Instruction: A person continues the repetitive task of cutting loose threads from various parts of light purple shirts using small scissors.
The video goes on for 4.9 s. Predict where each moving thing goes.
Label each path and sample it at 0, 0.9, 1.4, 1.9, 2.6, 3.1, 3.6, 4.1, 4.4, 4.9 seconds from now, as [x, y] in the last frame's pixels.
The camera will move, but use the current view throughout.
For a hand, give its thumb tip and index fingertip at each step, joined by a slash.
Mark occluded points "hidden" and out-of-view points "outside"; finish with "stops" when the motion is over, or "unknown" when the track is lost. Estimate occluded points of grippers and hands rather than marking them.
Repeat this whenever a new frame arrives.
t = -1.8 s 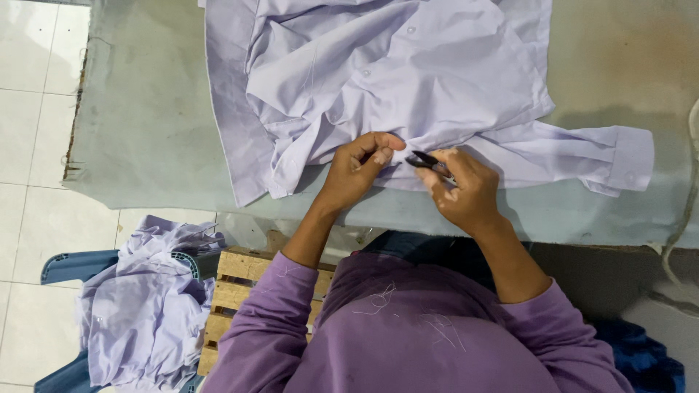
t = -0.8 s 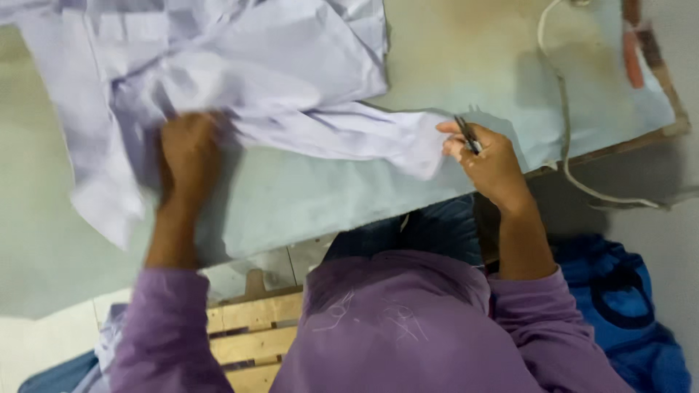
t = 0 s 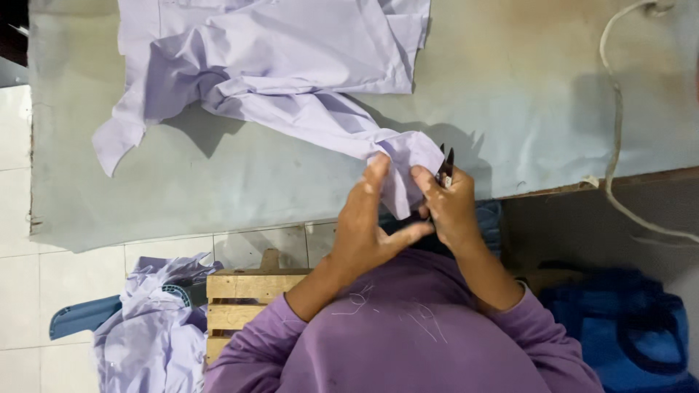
light purple long-sleeved shirt: [278, 60] [277, 69] [275, 73] [273, 71] [274, 67] [272, 66] [271, 68] [261, 72] [253, 76] [250, 62]
small black thread scissors: [446, 169] [398, 171] [404, 165] [396, 211] [398, 212] [399, 212] [450, 190] [420, 178] [300, 196] [292, 206]
left hand: [420, 223]/[381, 160] [359, 184]/[359, 182] [364, 183]/[371, 183] [374, 183]/[378, 174] [372, 186]/[374, 174] [375, 188]/[377, 176] [357, 194]/[356, 185] [307, 192]/[304, 188] [289, 213]/[285, 205] [313, 209]/[307, 220]
right hand: [415, 166]/[423, 181] [380, 165]/[388, 176] [385, 165]/[392, 164] [395, 199]/[380, 211] [397, 199]/[382, 214] [398, 198]/[383, 213] [417, 190]/[422, 176] [399, 180]/[395, 164] [298, 196]/[287, 188] [294, 191]/[285, 191]

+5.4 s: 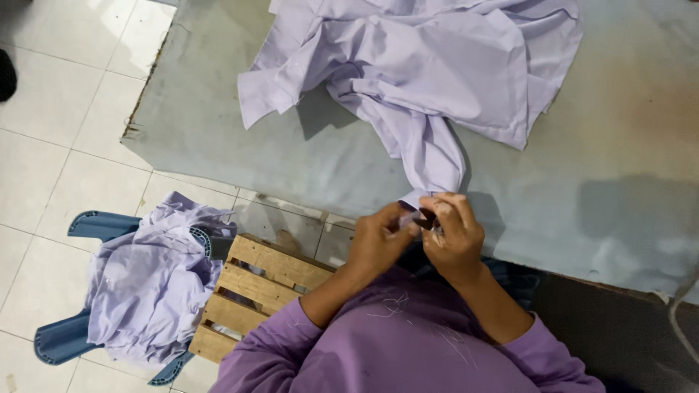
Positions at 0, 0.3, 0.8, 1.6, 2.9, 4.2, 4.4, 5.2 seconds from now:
light purple long-sleeved shirt: [415, 68] [408, 81] [406, 102] [407, 94] [402, 94] [407, 89] stops
small black thread scissors: [427, 219] [419, 234] [448, 222] [456, 213] [465, 223] [486, 217] [489, 218] [482, 219]
left hand: [412, 223]/[411, 218] [412, 223]/[408, 222] [414, 220]/[408, 206] [423, 215]/[420, 213] [431, 206]/[419, 220] [459, 213]/[446, 231] [460, 218]/[443, 232] [441, 232]/[427, 234]
right hand: [420, 203]/[421, 204] [415, 211]/[409, 209] [428, 213]/[429, 215] [435, 217]/[437, 211] [437, 218]/[445, 214] [456, 226]/[457, 233] [456, 223]/[459, 228] [444, 228]/[453, 230]

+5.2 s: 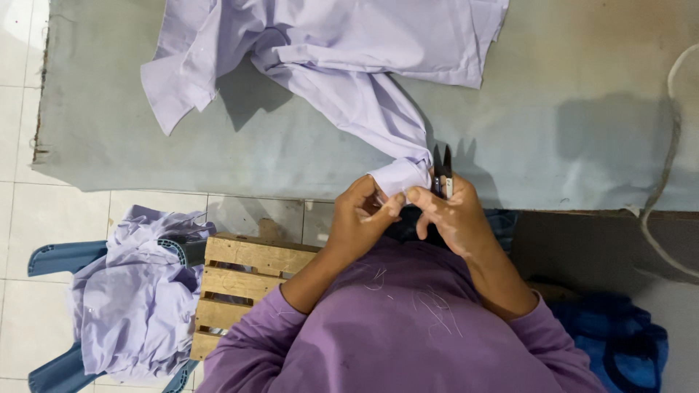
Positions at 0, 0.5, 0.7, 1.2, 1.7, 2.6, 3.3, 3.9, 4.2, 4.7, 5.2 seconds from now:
light purple long-sleeved shirt: [333, 44] [334, 44] [335, 44] [337, 44] [341, 40] [339, 42] [336, 44] [338, 42] [336, 38] [335, 26] [351, 18]
small black thread scissors: [443, 172] [467, 173] [460, 166] [438, 173] [441, 135] [421, 153] [404, 167] [428, 167] [383, 176] [390, 151] [589, 107]
left hand: [402, 196]/[389, 201] [410, 199]/[397, 198] [389, 202]/[396, 201] [398, 188]/[401, 202] [384, 205]/[385, 206] [350, 183]/[351, 165] [327, 178]/[327, 162] [352, 194]/[346, 196] [367, 199]/[363, 196] [361, 187]/[363, 179] [206, 72]/[209, 58]
right hand: [406, 190]/[417, 191] [435, 178]/[438, 174] [429, 175]/[431, 177] [415, 187]/[415, 193] [414, 150]/[420, 165] [404, 154]/[400, 132] [390, 161]/[389, 155] [412, 161]/[397, 147] [380, 179]/[358, 174] [371, 163]/[372, 143] [584, 124]/[572, 108]

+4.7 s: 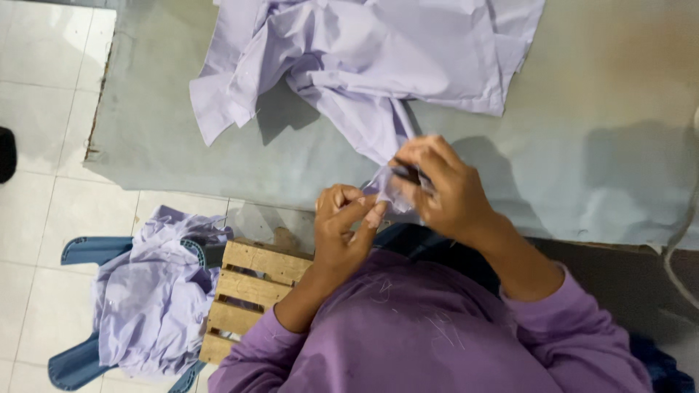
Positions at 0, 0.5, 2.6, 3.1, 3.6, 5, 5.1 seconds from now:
light purple long-sleeved shirt: [369, 60] [381, 49] outside [426, 36] [453, 79] [452, 128] [454, 127]
small black thread scissors: [412, 175] [610, 144] hidden [660, 116] [682, 160] [406, 226] [401, 224]
left hand: [382, 207]/[384, 199] [252, 96]/[256, 84] outside [303, 142]/[331, 125] [305, 174]/[325, 169] [355, 218]/[357, 215] [354, 218]/[356, 216]
right hand: [393, 185]/[395, 166] [604, 160]/[593, 143] unknown

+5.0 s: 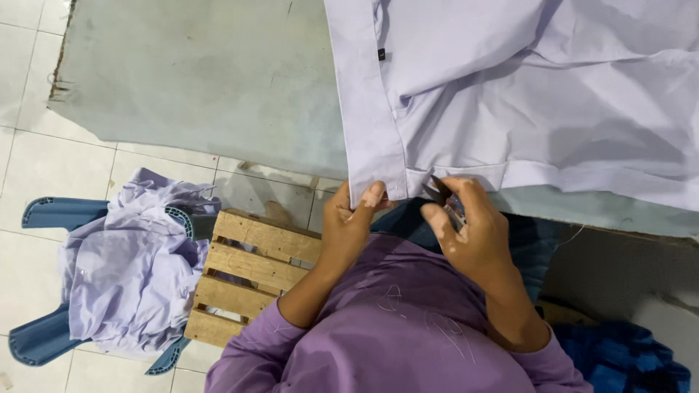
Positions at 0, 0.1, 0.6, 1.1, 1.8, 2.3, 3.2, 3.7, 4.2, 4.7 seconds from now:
light purple long-sleeved shirt: [513, 82] [516, 81] [511, 80] [503, 80] [496, 75] [498, 76] [499, 74] [503, 74] [497, 72] [492, 75]
small black thread scissors: [443, 196] [440, 194] [415, 198] [418, 199] [408, 211] [446, 162] [405, 206] [432, 179] [429, 173] [425, 190]
left hand: [383, 184]/[382, 182] [382, 184]/[381, 183] [376, 182]/[375, 185] [378, 181]/[376, 183] [378, 181]/[387, 179] [368, 191]/[374, 173] [386, 181]/[372, 165] [384, 180]/[375, 167] [381, 181]/[378, 174] [363, 197]/[377, 179]
right hand: [426, 203]/[436, 184] [433, 197]/[437, 175] [413, 201]/[410, 185] [412, 202]/[410, 185] [395, 217]/[389, 205] [416, 163]/[417, 160] [403, 211]/[396, 195] [418, 182]/[429, 167] [408, 180]/[421, 161] [387, 193]/[396, 195]

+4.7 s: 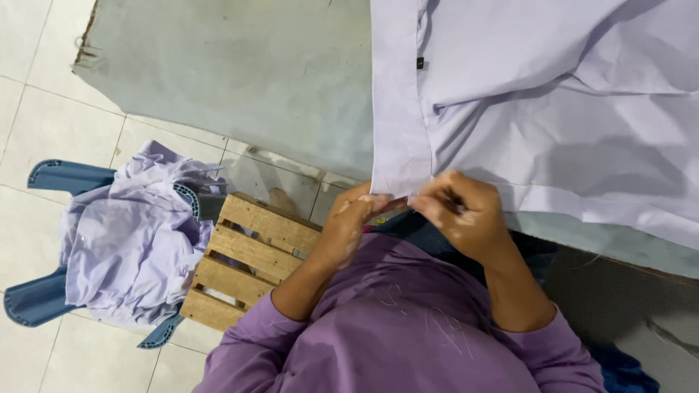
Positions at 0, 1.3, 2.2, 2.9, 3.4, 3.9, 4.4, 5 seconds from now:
light purple long-sleeved shirt: [541, 93] [552, 95] [570, 77] [547, 47] [552, 52] [550, 57] [554, 51] [554, 47]
small black thread scissors: [453, 201] [502, 172] [560, 84] [560, 51] [512, 106] [521, 92] [508, 85] [489, 77]
left hand: [387, 200]/[403, 183] [364, 191]/[378, 168] [456, 159]/[476, 141] [458, 93]/[464, 85] [463, 85]/[465, 84] [463, 99]/[473, 86] [467, 60]/[461, 61] [470, 57]/[472, 59]
right hand: [413, 199]/[422, 202] [463, 160]/[474, 156] [525, 89]/[510, 90] [538, 45]/[531, 41] [478, 109]/[484, 101] [490, 106]/[490, 100] [500, 87]/[503, 63] [492, 87]/[489, 68]

